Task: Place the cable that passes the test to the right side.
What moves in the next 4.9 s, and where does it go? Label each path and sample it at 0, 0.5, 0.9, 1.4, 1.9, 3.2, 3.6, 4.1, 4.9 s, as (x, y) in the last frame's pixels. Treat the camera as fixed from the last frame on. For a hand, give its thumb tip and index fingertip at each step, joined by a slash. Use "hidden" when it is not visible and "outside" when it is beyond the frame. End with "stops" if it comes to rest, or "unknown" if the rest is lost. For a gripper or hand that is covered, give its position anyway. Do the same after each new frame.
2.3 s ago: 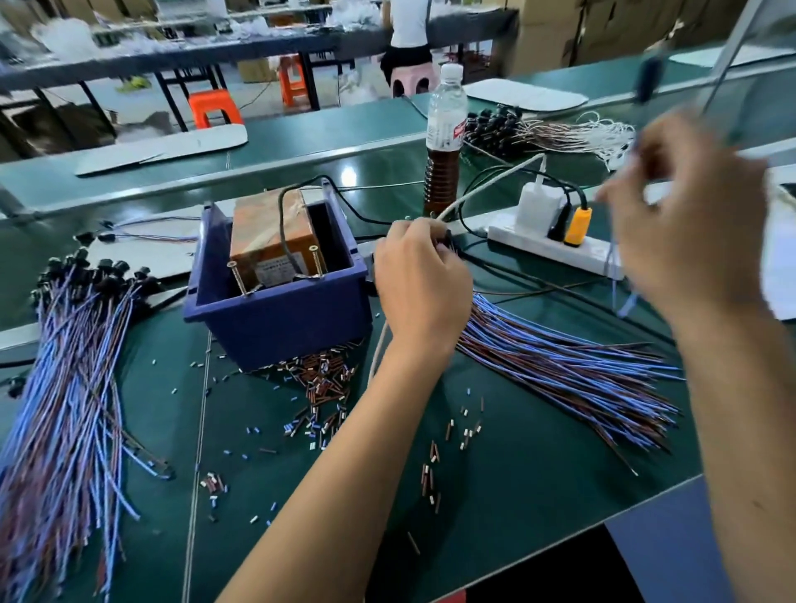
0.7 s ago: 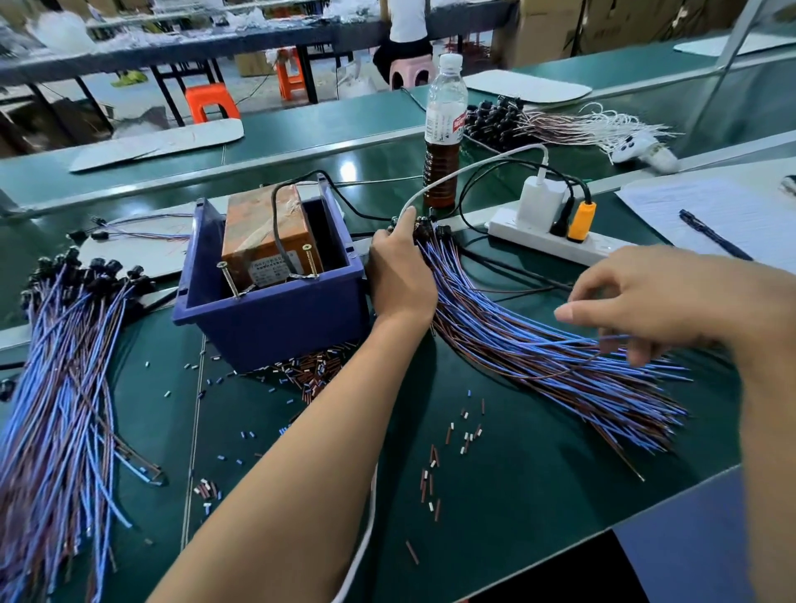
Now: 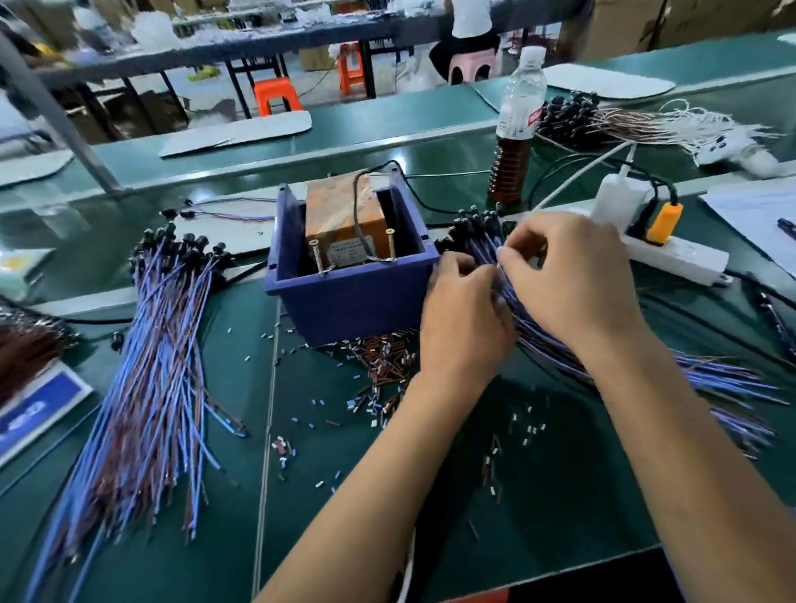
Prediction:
blue and brown cable with small bulb: hidden hidden hidden (184, 348) (228, 291) (392, 311) (395, 306) (394, 302) (380, 298)
left hand: (494, 298)/(496, 280) (270, 345)/(275, 351) (157, 295)/(141, 281) (146, 258)/(142, 259) (122, 192)/(109, 190) (376, 291)/(369, 316) (384, 304)/(381, 316) (388, 304)/(383, 317) (374, 301)/(373, 322)
right hand: (502, 247)/(505, 254) (267, 359)/(267, 343) (226, 356)/(223, 344) (190, 354)/(214, 334) (233, 295)/(215, 334) (410, 302)/(411, 314) (409, 295)/(408, 310) (417, 281)/(413, 305) (409, 290)/(406, 294)

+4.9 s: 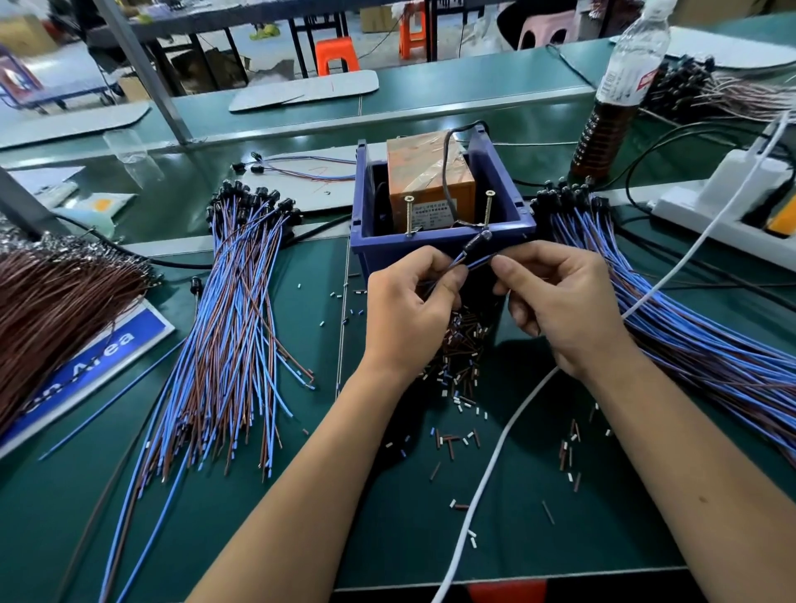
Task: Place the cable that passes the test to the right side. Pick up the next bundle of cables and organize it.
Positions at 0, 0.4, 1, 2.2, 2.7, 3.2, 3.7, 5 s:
blue and brown cable with small bulb: (463, 265) (453, 273) (423, 314) (471, 314) (795, 311) (682, 217) (644, 249) hidden
left hand: (455, 268)/(453, 289) (431, 238)/(436, 254) (373, 247)/(383, 250) (445, 233)/(461, 226) unknown
right hand: (495, 259)/(494, 262) (515, 236)/(514, 247) (518, 224)/(506, 216) (536, 226)/(536, 213) outside (699, 224)/(702, 225) (743, 228)/(748, 268) (371, 278)/(363, 268)

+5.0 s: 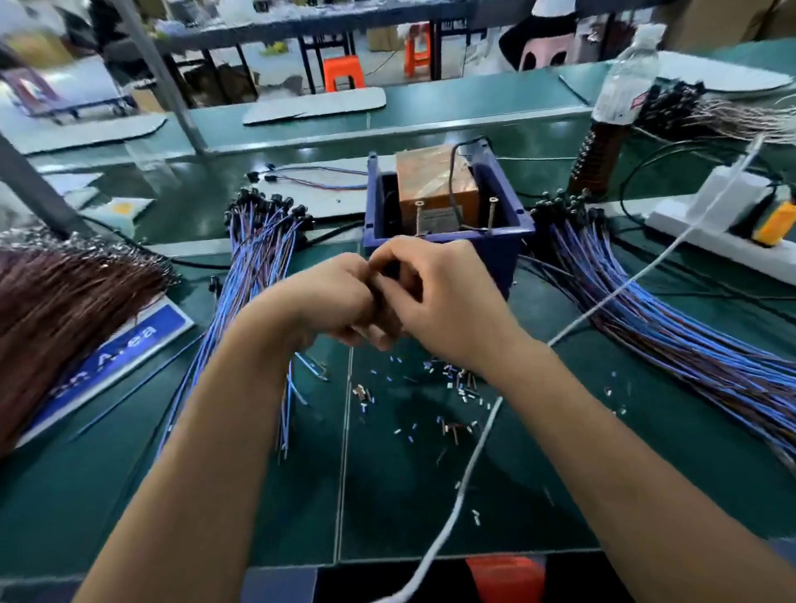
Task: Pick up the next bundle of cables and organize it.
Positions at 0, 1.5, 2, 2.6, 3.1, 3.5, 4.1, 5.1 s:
blue and brown cable with small bulb: hidden (307, 160) (403, 283) (451, 285) (453, 288) (452, 292) (447, 288) (438, 275)
right hand: (382, 276)/(375, 267) (321, 172)/(303, 215) (461, 277)/(462, 286) (478, 286)/(474, 288) (482, 284)/(474, 292) (471, 288)/(471, 297) (467, 291)/(462, 291) (469, 269)/(464, 266)

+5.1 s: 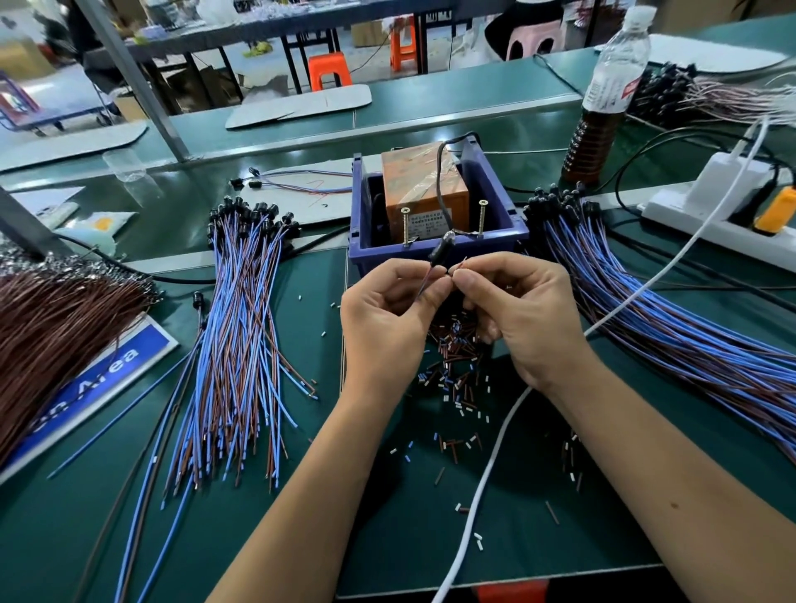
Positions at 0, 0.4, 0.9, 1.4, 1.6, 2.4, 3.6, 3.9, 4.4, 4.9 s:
blue and brown cable with small bulb: (429, 283) (406, 353) (408, 357) (412, 362) (414, 361) (781, 366) (635, 253) (627, 290) hidden hidden
left hand: (449, 282)/(439, 274) (382, 260)/(383, 263) (384, 255)/(390, 255) (390, 256)/(399, 255) (391, 257)/(402, 258) (749, 292)/(780, 295) (576, 195)/(594, 178) (577, 197)/(576, 214) (612, 256)/(578, 284) (333, 316)/(335, 324)
right hand: (461, 276)/(456, 272) (497, 239)/(489, 252) (519, 228)/(507, 225) (506, 232)/(493, 228) (507, 231)/(493, 229) outside (662, 252)/(670, 290) (684, 285)/(696, 297) (667, 267)/(674, 275) (345, 295)/(352, 297)

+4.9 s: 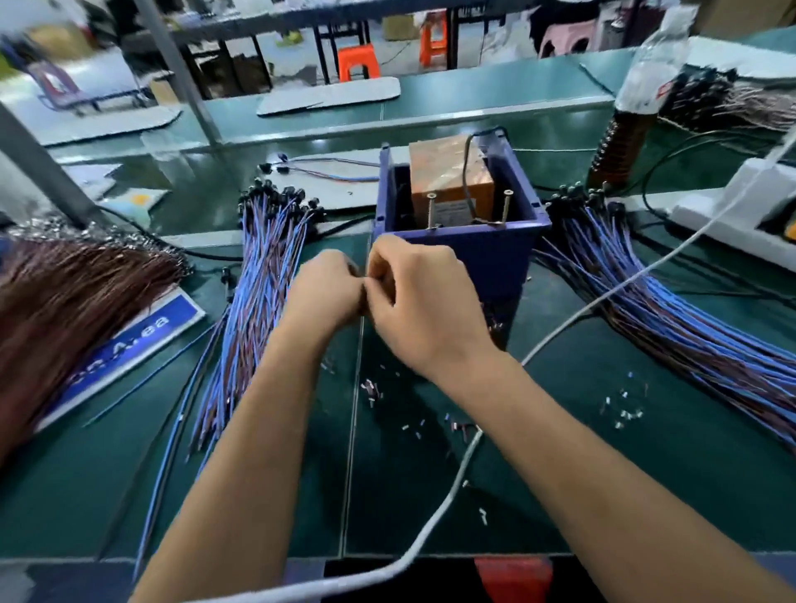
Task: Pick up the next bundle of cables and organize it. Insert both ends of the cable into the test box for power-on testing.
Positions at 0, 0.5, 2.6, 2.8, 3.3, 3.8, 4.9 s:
blue and brown cable with small bulb: hidden hidden (370, 256) (494, 265) (457, 310) (462, 316) (446, 303)
left hand: (356, 297)/(358, 304) (288, 249)/(262, 240) (298, 107)/(324, 142) (482, 232)/(466, 260) (470, 258)/(452, 282) (482, 269)/(480, 279) (469, 265)/(469, 278)
right hand: (370, 275)/(377, 277) (306, 291)/(317, 272) (463, 267)/(460, 278) (473, 298)/(471, 309) (494, 285)/(494, 289) (494, 283)/(489, 280) (556, 223)/(539, 225)

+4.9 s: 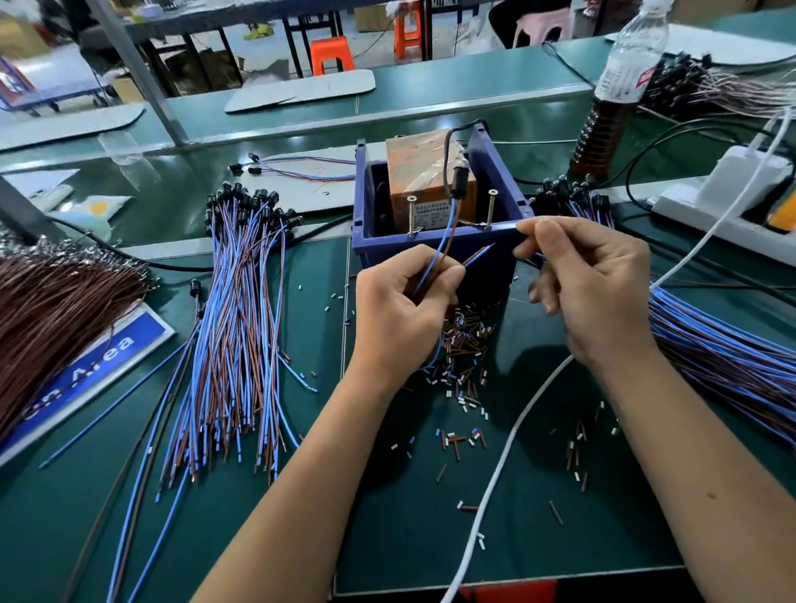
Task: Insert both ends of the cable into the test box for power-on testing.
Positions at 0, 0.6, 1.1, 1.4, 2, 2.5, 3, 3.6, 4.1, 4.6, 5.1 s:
blue and brown cable with small bulb: (429, 311) (433, 337) (420, 332) (425, 336) (421, 333) (487, 332) (442, 335) (434, 336) (435, 338) (571, 337) (737, 330)
left hand: (452, 270)/(452, 283) (431, 250)/(438, 263) (393, 247)/(396, 235) (397, 250)/(405, 237) (392, 251)/(404, 241) (459, 226)/(477, 216) (388, 252)/(398, 238) (393, 258)/(404, 246) (394, 260)/(406, 247) (556, 224)/(580, 215) (727, 264)/(746, 287)
right hand: (540, 222)/(522, 225) (512, 236)/(508, 246) (523, 222)/(512, 215) (515, 223)/(503, 215) (513, 227)/(500, 221) (577, 219)/(578, 212) (521, 222)/(508, 216) (511, 224)/(499, 219) (512, 229)/(500, 223) (650, 224)/(645, 215) outside

